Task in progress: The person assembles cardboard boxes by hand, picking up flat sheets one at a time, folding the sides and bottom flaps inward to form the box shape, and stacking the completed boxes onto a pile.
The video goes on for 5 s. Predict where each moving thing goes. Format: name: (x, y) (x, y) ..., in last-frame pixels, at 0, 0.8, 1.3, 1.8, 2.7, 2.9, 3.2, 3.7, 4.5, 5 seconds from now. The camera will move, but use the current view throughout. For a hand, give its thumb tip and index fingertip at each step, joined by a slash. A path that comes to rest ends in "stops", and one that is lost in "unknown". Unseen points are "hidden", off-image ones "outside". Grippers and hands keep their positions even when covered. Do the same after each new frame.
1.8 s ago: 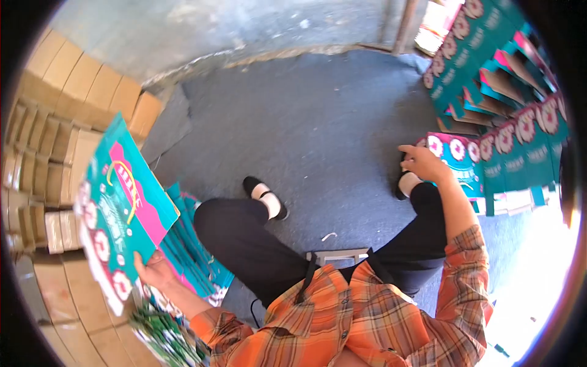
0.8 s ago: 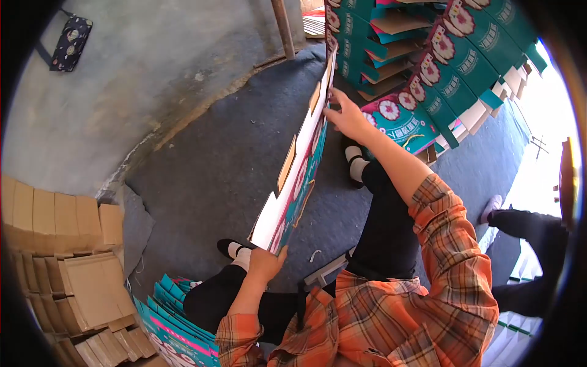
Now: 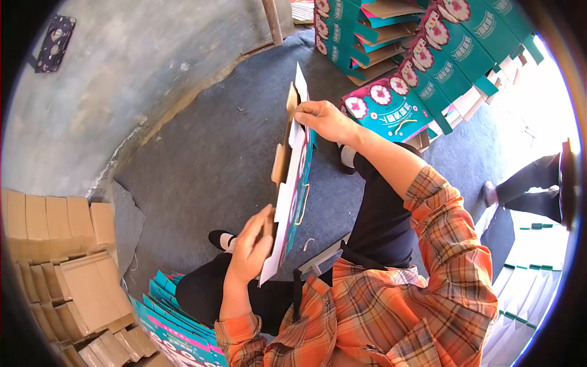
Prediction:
teal and pink cardboard gift box: (292, 179) (267, 179) (260, 178) (256, 176) (258, 170) (258, 167) (261, 167) (260, 173) (266, 178) (275, 187)
left hand: (268, 233)/(266, 206) (204, 215)/(204, 209) (185, 214)/(184, 209) (184, 211)/(183, 206) (227, 201)/(213, 181) (230, 199)/(201, 180) (230, 198)/(200, 180) (214, 197)/(190, 186) (238, 200)/(213, 179) (210, 196)/(204, 193)
right hand: (297, 113)/(294, 117) (293, 123)/(304, 106) (294, 132)/(296, 122) (294, 135)/(286, 125) (288, 133)/(268, 123) (288, 130)/(270, 121) (301, 88)/(301, 74) (294, 131)/(277, 105) (292, 147)/(279, 116) (292, 117)/(296, 117)

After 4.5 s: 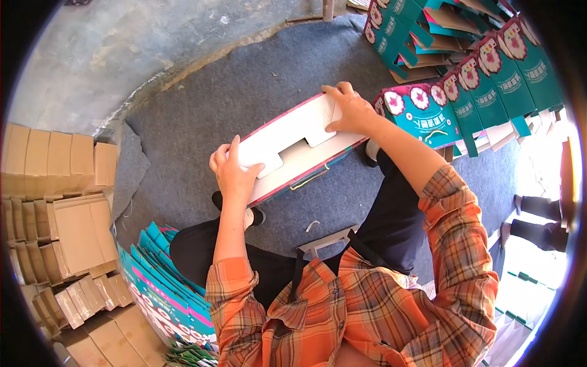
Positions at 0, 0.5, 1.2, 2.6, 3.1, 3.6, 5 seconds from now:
teal and pink cardboard gift box: (295, 149) (301, 160) (285, 134) (287, 159) (292, 159) stops
left hand: (259, 164)/(238, 137) (230, 154)/(223, 150) (226, 177)/(230, 170) (230, 178)/(226, 149) (263, 183)/(247, 159) (257, 171)/(255, 161) (280, 196)/(278, 168)
right hand: (330, 123)/(324, 88) (337, 93)/(339, 94) (359, 106)/(356, 109) (335, 138)/(328, 105) (334, 136)/(326, 107) (335, 148)/(326, 128) (321, 177)/(301, 151)

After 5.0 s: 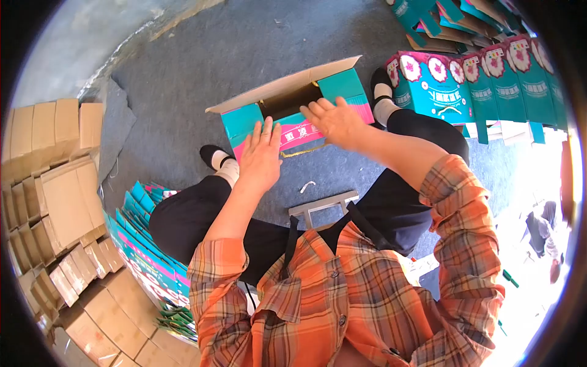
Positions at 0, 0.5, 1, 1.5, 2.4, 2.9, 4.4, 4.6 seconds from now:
teal and pink cardboard gift box: (293, 112) (303, 77) (424, 20) (453, 89) (439, 84) (453, 83) stops
teal and pink cardboard gift box: (147, 268) (147, 268) (147, 268) (147, 268) (147, 268) (147, 268) (157, 257) (119, 269)
left hand: (276, 155)/(276, 122) (235, 115)/(231, 93) (226, 107)/(224, 91) (236, 109)/(238, 99) (242, 123)/(241, 112) (127, 227)/(124, 219) (178, 294)/(176, 286) (143, 294)/(146, 290)
right hand: (324, 137)/(305, 105) (323, 91)/(329, 66) (503, 64)/(487, 50) (482, 117)/(472, 116) (476, 103)/(485, 105) (392, 51)/(382, 39) (369, 81)/(362, 66) (374, 80)/(366, 64)

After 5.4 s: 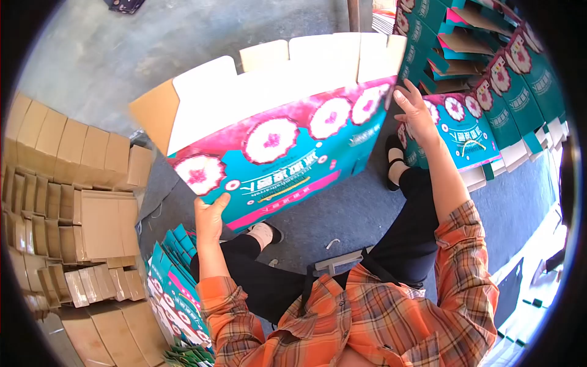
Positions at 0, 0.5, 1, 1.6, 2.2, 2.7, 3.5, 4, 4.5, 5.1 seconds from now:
teal and pink cardboard gift box: (280, 133) (302, 174) (306, 172) (294, 169) (292, 175) (296, 175) (314, 177) (310, 177) (304, 182) (301, 183)
left hand: (227, 191)/(222, 180) (223, 189)/(224, 180) (243, 200)/(245, 190) (223, 193)/(221, 179) (230, 196)/(231, 186) (241, 203)/(229, 197) (264, 201)/(264, 186) (257, 217)/(261, 205) (270, 212)/(265, 194) (269, 228)/(264, 192)
right hand: (396, 89)/(403, 80) (372, 115)/(378, 107) (347, 127)/(374, 85) (371, 135)/(360, 95) (374, 148)/(352, 119) (379, 148)/(359, 118) (385, 148)/(368, 116) (382, 144)/(368, 110) (359, 174)/(351, 142) (354, 173)/(351, 145)

